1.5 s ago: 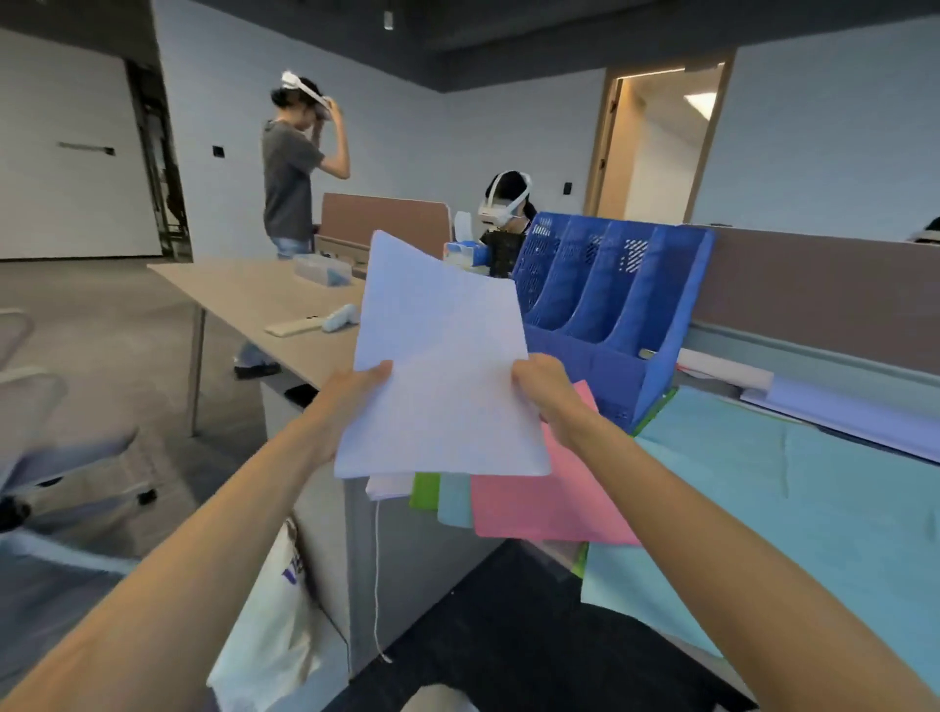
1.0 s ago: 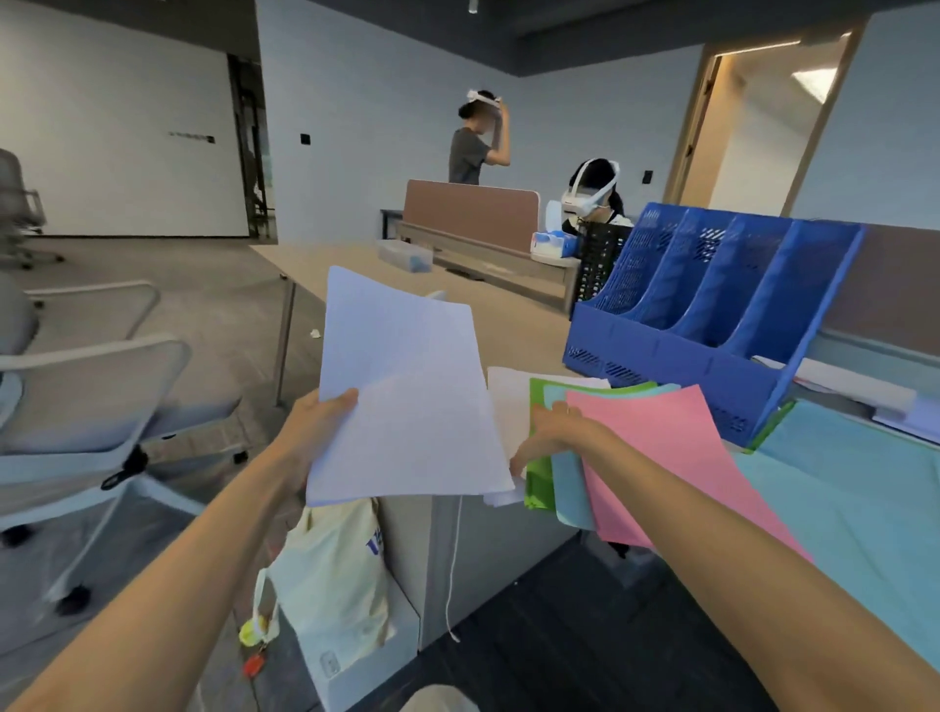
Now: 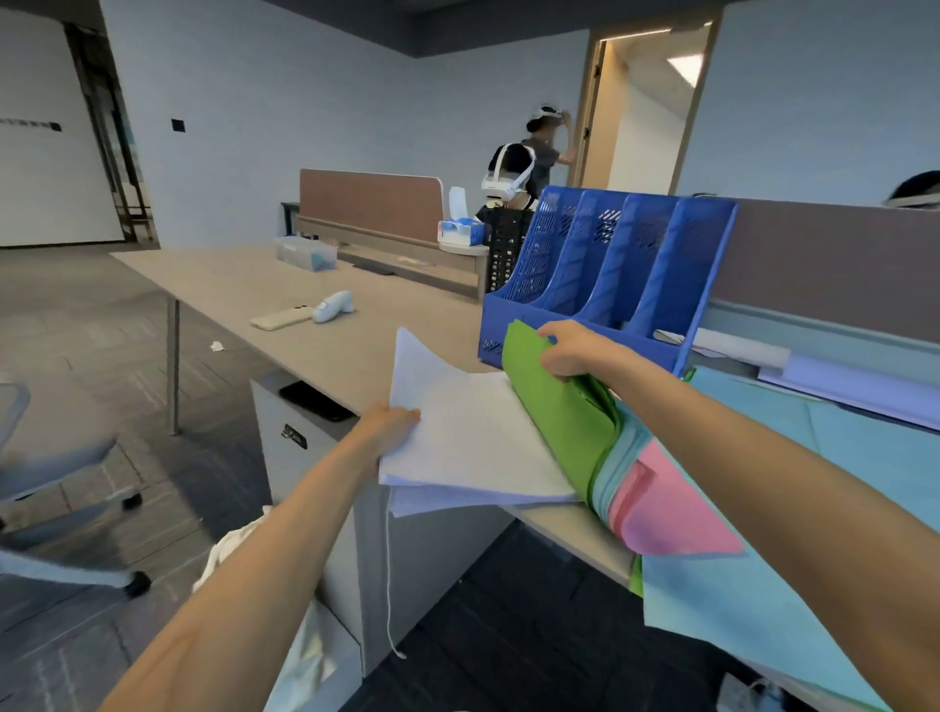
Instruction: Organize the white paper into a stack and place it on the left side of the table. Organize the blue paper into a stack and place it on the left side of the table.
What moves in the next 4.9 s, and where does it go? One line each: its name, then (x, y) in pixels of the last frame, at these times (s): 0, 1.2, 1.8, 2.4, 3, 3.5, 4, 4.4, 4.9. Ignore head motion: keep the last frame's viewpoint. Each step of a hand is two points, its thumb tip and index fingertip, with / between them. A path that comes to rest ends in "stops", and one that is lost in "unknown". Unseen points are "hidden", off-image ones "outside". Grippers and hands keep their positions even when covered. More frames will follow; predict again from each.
white paper stack: (470, 429) (549, 372) stops
blue paper stack: (808, 514) (808, 514) outside outside outside outside outside (912, 441) outside
pink paper stack: (668, 506) (561, 450) stops
thin green paper stack: (558, 408) (588, 378) stops
thin blue paper stack: (620, 462) (503, 450) stops
left hand: (419, 413)/(419, 417) (710, 412)/(702, 396) (875, 520)/(835, 469) (748, 452)/(702, 426) (724, 450)/(728, 451) (778, 384)/(768, 373) (748, 421)/(715, 407) (741, 408)/(730, 396) (764, 420)/(738, 409)
right hand: (557, 360)/(541, 341) (743, 409)/(726, 388) (897, 551)/(905, 543) (875, 511)/(906, 490) (876, 523)/(914, 526) (877, 433)/(915, 446) (934, 471)/outside (869, 456)/(900, 461) (872, 456)/(901, 458)

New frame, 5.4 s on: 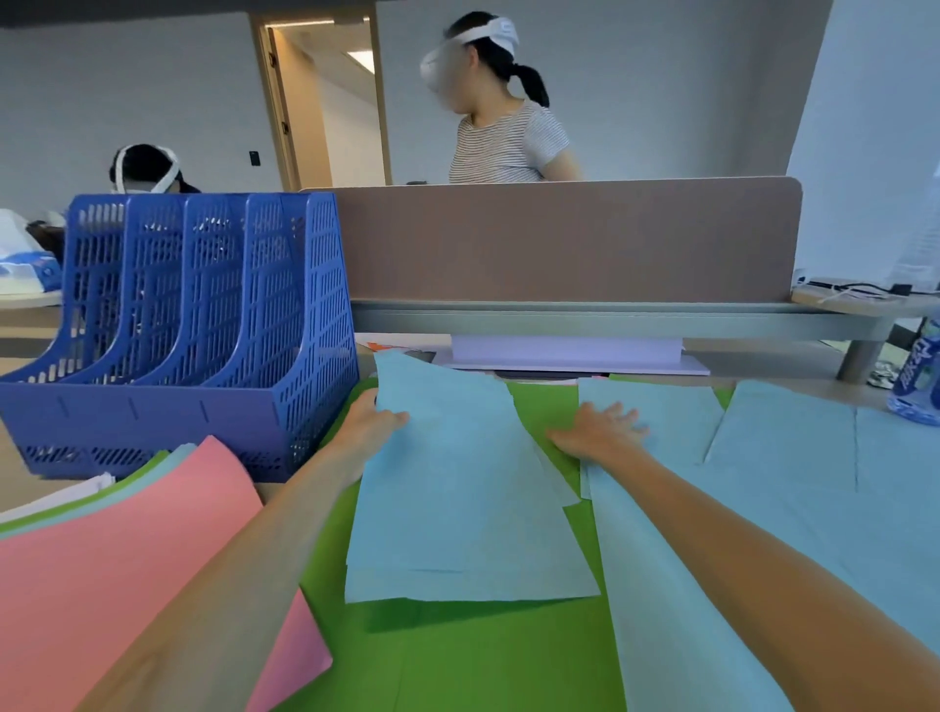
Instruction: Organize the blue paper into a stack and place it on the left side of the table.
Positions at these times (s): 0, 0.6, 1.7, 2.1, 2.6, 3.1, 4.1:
blue paper stack: (458, 484) (488, 510) (502, 518) (499, 534) (533, 533) (459, 367) (485, 363)
left hand: (408, 414)/(408, 398) (436, 440)/(427, 426) (445, 480)/(468, 421) (456, 438)/(431, 432) (494, 469)/(463, 426) (364, 297)/(362, 281) (406, 328)/(406, 330)
right hand: (555, 432)/(594, 409) (540, 408)/(548, 413) (654, 468)/(614, 437) (510, 417)/(488, 402) (507, 438)/(524, 412) (521, 325)/(530, 306) (552, 353)/(561, 311)

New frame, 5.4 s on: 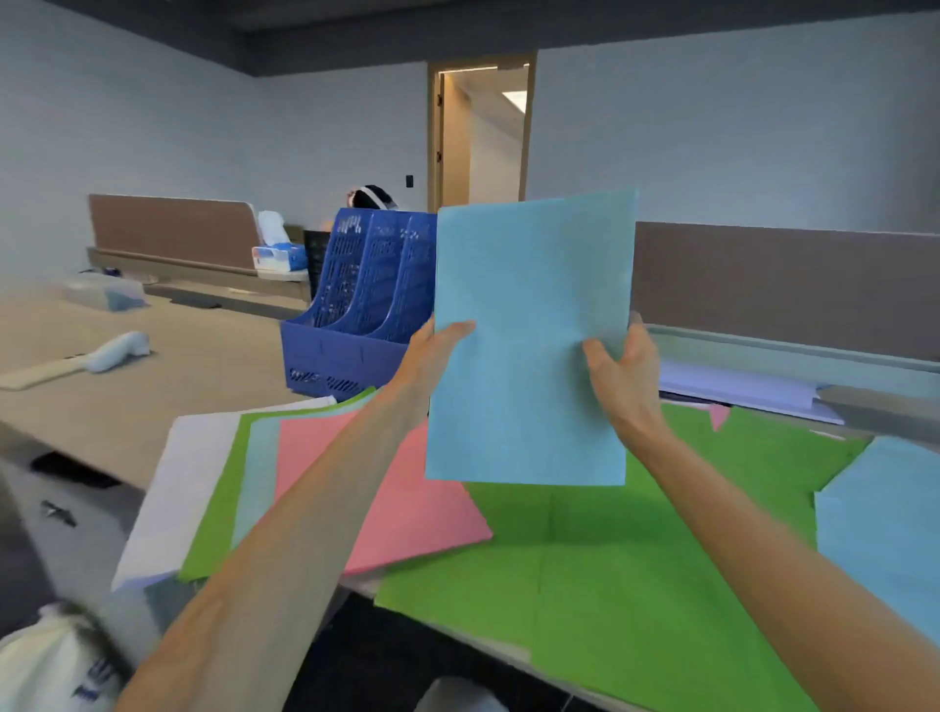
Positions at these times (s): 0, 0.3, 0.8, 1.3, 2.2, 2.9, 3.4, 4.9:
blue paper stack: (532, 341) (328, 416) (73, 521) (76, 490) (344, 476) (323, 500) (314, 504) hidden
blue paper stack: (889, 529) (889, 529) (889, 529) (889, 529) (889, 529) (889, 529) hidden outside
pink paper stack: (374, 492) (374, 492) (374, 492) (355, 451) (433, 405) (402, 475) (421, 472) (475, 503)
left hand: (475, 327)/(478, 315) (250, 394)/(267, 389) outside outside (267, 460)/(289, 453) (291, 473)/(305, 468) (287, 472)/(264, 463) (914, 596)/(908, 586)
right hand: (595, 343)/(596, 316) (415, 394)/(404, 398) (241, 562)/(301, 484) (303, 479)/(308, 476) (428, 364)/(426, 347) (311, 486)/(322, 464) (319, 488)/(338, 482) outside

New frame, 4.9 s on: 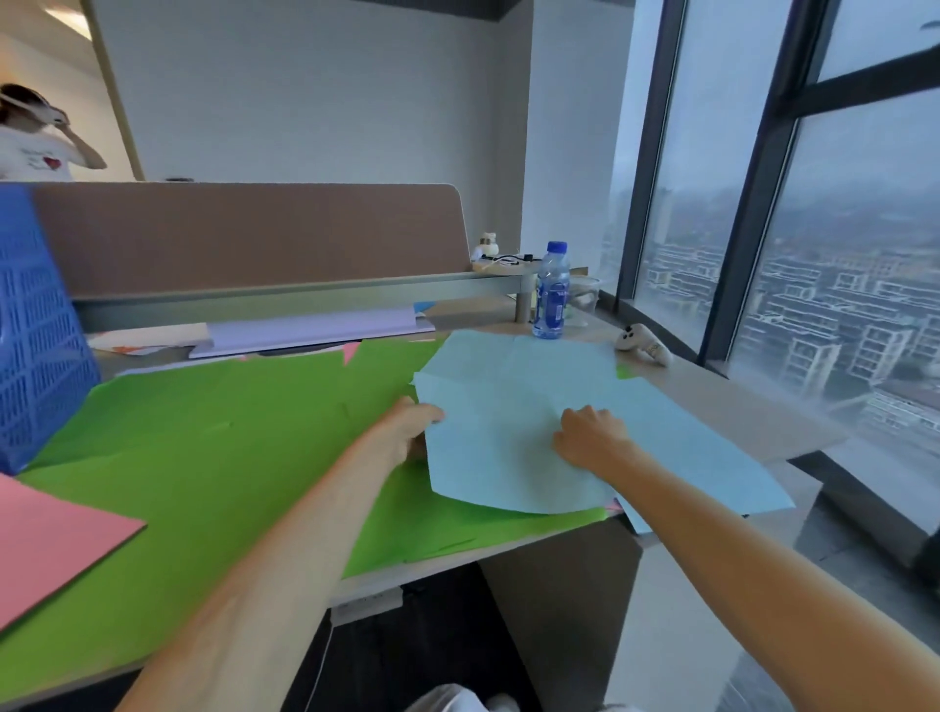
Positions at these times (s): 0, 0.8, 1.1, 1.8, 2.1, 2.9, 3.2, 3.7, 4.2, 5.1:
blue paper stack: (521, 433) (516, 447) (536, 447) (531, 405) (543, 399) (518, 395) (513, 404) (527, 411) (487, 400) (388, 254)
left hand: (442, 424)/(440, 420) (438, 425)/(440, 417) (467, 414)/(468, 414) (469, 382)/(451, 366) (510, 368)/(485, 359) (468, 358)/(456, 350) (471, 361)/(462, 356) (497, 359)/(482, 351) (431, 360)/(421, 359) (332, 270)/(300, 261)
right hand: (570, 430)/(576, 429) (539, 402)/(550, 402) (501, 418)/(501, 424) (543, 385)/(566, 388) (550, 375)/(578, 379) (524, 366)/(550, 369) (538, 358)/(560, 365) (542, 368)/(568, 362) (503, 360)/(508, 355) (438, 268)/(456, 239)

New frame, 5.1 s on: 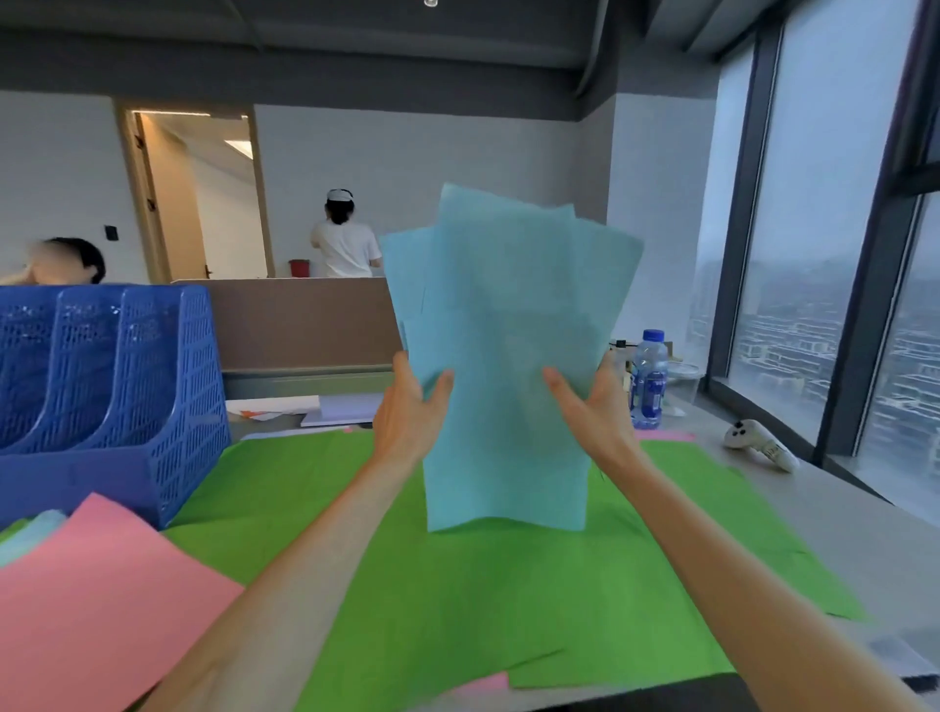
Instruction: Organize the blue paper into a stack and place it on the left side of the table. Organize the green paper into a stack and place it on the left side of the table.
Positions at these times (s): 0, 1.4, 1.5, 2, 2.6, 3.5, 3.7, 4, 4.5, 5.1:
blue paper stack: (507, 360) (23, 562) outside outside outside outside outside stops
green paper stack: (470, 602) (470, 602) (470, 602) (470, 602) (470, 602) (470, 602) (470, 602) (470, 602) (470, 602) (474, 574)
pink paper stack: (96, 609) (96, 609) (96, 609) outside outside (38, 616) (10, 674) (52, 648) stops
left hand: (449, 368)/(419, 357) outside outside outside outside outside outside (42, 564)/(63, 552) (374, 547)/(346, 502) (392, 506)/(359, 485)
right hand: (549, 370)/(567, 343) (158, 500)/(138, 491) (46, 548)/(26, 551) outside outside (44, 595)/(57, 555) outside (161, 560)/(165, 550) (426, 517)/(467, 503) (474, 527)/(514, 486)

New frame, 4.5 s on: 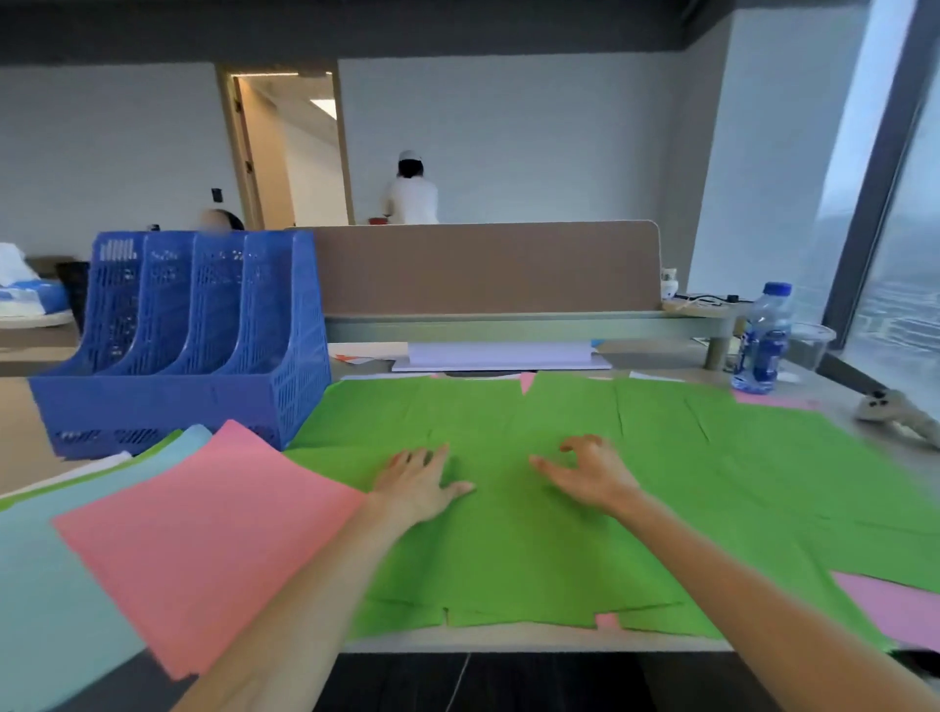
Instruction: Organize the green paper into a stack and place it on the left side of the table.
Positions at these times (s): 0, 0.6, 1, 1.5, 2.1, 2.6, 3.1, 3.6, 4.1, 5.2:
green paper stack: (536, 529) (573, 518) (561, 509) (566, 514) (616, 501) (609, 495) (671, 442) (641, 507) (648, 483) (514, 396)
left hand: (473, 483)/(444, 440) (490, 447)/(455, 425) (490, 428)/(462, 417) (408, 464)/(352, 425) (401, 466)/(340, 418) (454, 412)/(410, 403) (503, 411)/(474, 402) (553, 431)/(529, 426) (533, 424)/(536, 414) (415, 414)/(379, 396)
right hand: (525, 459)/(562, 452) (571, 475)/(610, 440) (555, 475)/(594, 444) (558, 478)/(609, 420) (642, 466)/(669, 439) (640, 460)/(657, 435) (736, 381)/(730, 371) (686, 448)/(723, 435) (672, 439)/(694, 411) (542, 371)/(536, 369)

